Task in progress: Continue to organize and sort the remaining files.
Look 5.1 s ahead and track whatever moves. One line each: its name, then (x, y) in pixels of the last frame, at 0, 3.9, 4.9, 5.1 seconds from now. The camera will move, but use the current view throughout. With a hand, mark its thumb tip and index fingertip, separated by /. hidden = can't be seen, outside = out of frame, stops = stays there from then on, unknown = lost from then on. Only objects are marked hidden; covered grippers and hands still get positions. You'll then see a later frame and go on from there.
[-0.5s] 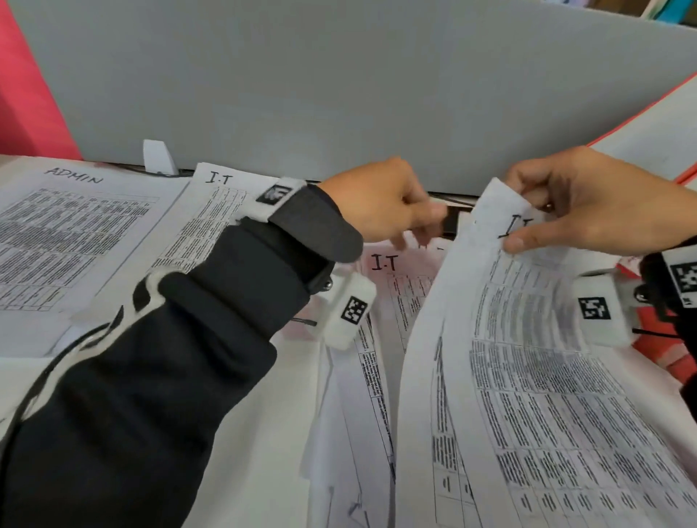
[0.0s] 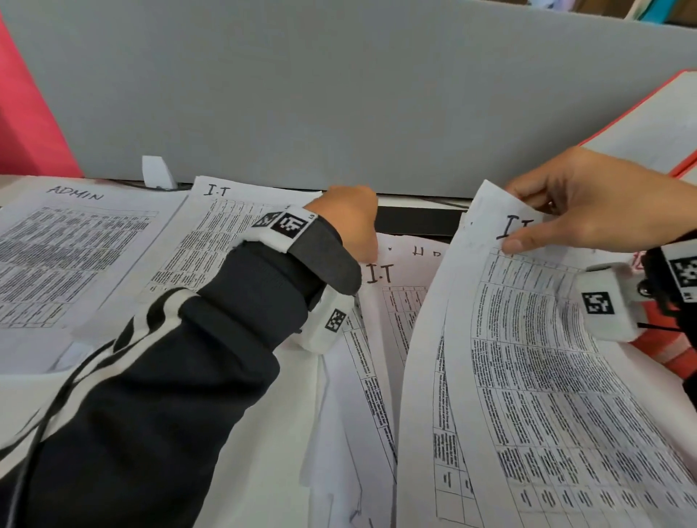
stack of printed sheets marked IT: (539, 386) hidden (551, 86) (529, 133)

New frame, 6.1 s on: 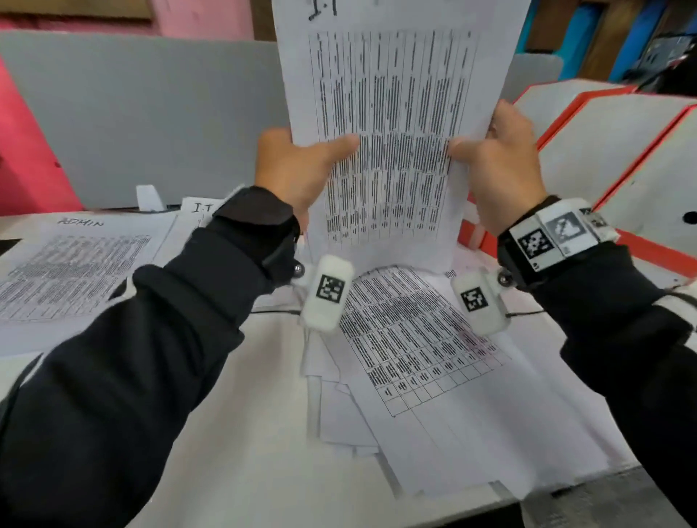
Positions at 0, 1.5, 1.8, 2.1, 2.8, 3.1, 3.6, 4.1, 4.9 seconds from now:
stack of printed sheets marked IT: (390, 142) (223, 200) (230, 228) (238, 243) (229, 216) stops
stack of printed sheets marked HR: (425, 354) (425, 354) (425, 354) (425, 354) (428, 344) (431, 344) (449, 346) (513, 346) (493, 340)
left hand: (362, 134)/(337, 128) (191, 197)/(154, 200) (204, 230)/(173, 228) (199, 246)/(183, 239) (307, 271)/(296, 264) (366, 247)/(362, 255) (337, 266)/(316, 258) (353, 265)/(332, 248) (384, 221)/(361, 238)
right hand: (452, 147)/(454, 112) (421, 287)/(419, 273) (421, 310)/(418, 287) (421, 312)/(418, 288) (380, 281)/(379, 259) (368, 296)/(354, 244) (379, 294)/(358, 239) (436, 256)/(438, 256) (425, 256)/(419, 232)

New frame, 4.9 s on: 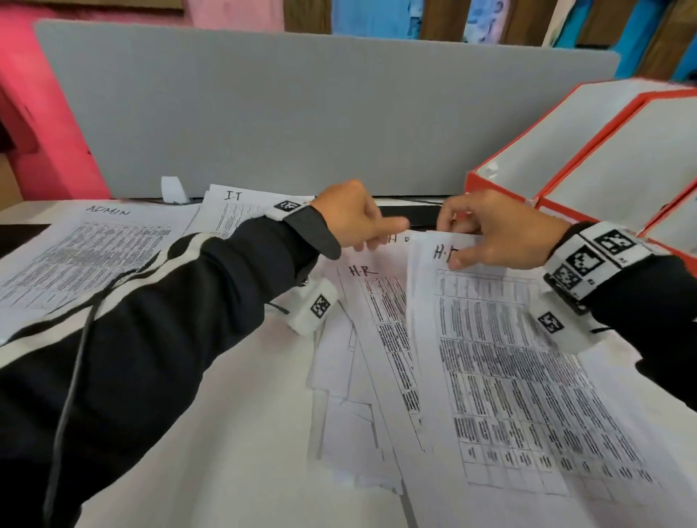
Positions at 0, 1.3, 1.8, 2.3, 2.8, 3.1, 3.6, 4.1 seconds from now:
stack of printed sheets marked HR: (523, 376) (525, 382) (559, 393) (566, 387) (532, 367) (554, 383) (549, 371) (510, 353)
left hand: (406, 228)/(380, 244) (352, 285)/(323, 269) (357, 265)/(333, 244) (382, 260)/(360, 244) (429, 229)/(416, 256) (381, 282)/(361, 264) (358, 251)/(351, 243) (417, 232)/(420, 235)
right hand: (448, 267)/(444, 242) (458, 261)/(449, 243) (500, 264)/(483, 248) (506, 254)/(488, 242) (473, 247)/(467, 237) (513, 251)/(496, 239) (512, 234)/(498, 229) (472, 242)/(451, 227)

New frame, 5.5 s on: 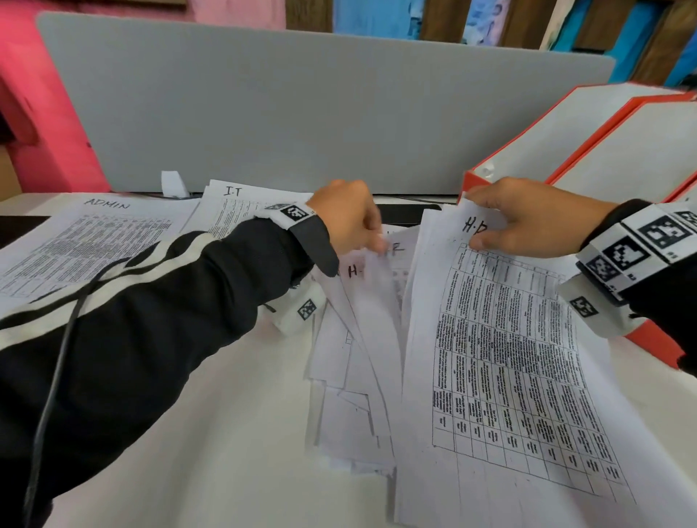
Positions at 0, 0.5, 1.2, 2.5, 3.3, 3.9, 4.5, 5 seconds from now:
stack of printed sheets marked HR: (517, 370) (532, 364) (524, 362) (510, 353) (529, 367) (518, 368) (530, 372) (490, 349)
left hand: (383, 247)/(370, 244) (368, 283)/(339, 264) (400, 239)/(399, 242) (439, 205)/(442, 221) (363, 268)/(346, 267) (431, 225)/(438, 232) (370, 273)/(352, 262) (429, 194)/(430, 208)
right hand: (469, 245)/(457, 237) (519, 232)/(506, 220) (481, 233)/(466, 214) (479, 228)/(463, 215) (490, 237)/(471, 226) (463, 247)/(451, 234) (497, 242)/(477, 228) (464, 217)/(460, 201)

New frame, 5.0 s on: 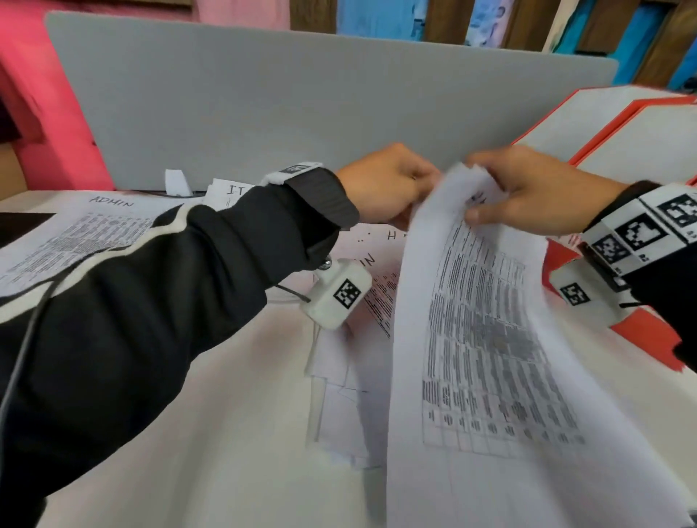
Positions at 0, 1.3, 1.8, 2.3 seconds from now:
stack of printed sheets marked HR: (490, 348) (402, 215) (413, 211) (414, 198)
left hand: (430, 194)/(431, 209) (322, 191)/(312, 167) (332, 226)/(323, 199) (335, 209)/(320, 189)
right hand: (465, 217)/(461, 201) (526, 182)/(557, 140) (505, 230)/(504, 198) (508, 223)/(495, 195)

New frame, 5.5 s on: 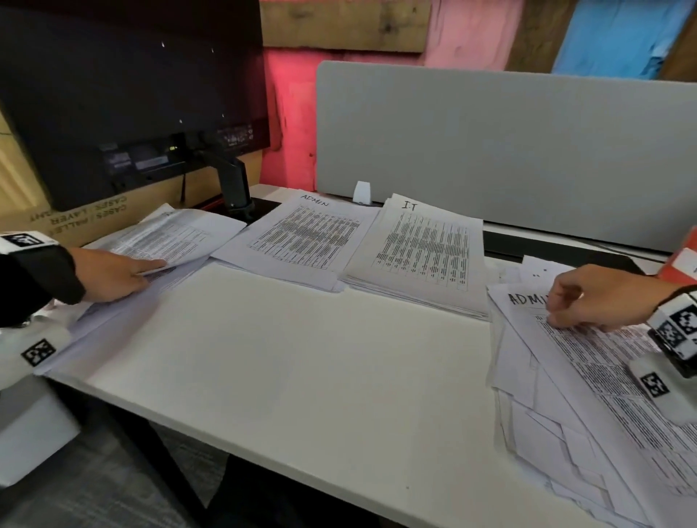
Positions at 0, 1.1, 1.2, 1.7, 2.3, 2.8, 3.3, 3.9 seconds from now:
stack of printed sheets marked HR: (147, 250) (265, 229) (265, 229) hidden hidden hidden hidden hidden
stack of printed sheets marked ADMIN: (621, 381) (621, 381) (621, 381) outside outside (686, 322) (696, 322) (692, 294)
left hand: (157, 275)/(161, 245) (512, 295)/(494, 279) (540, 309)/(504, 293) (532, 284)/(514, 271) (587, 281)/(575, 269) (537, 258)/(533, 260) (542, 311)/(517, 299) (623, 243)/(623, 267)
right hand: (548, 324)/(555, 315) (634, 344)/(630, 318) (634, 357)/(630, 324) (607, 302)/(614, 276) (644, 283)/(643, 278) (683, 262)/(689, 253) (689, 277)/(672, 241) (641, 296)/(646, 273)

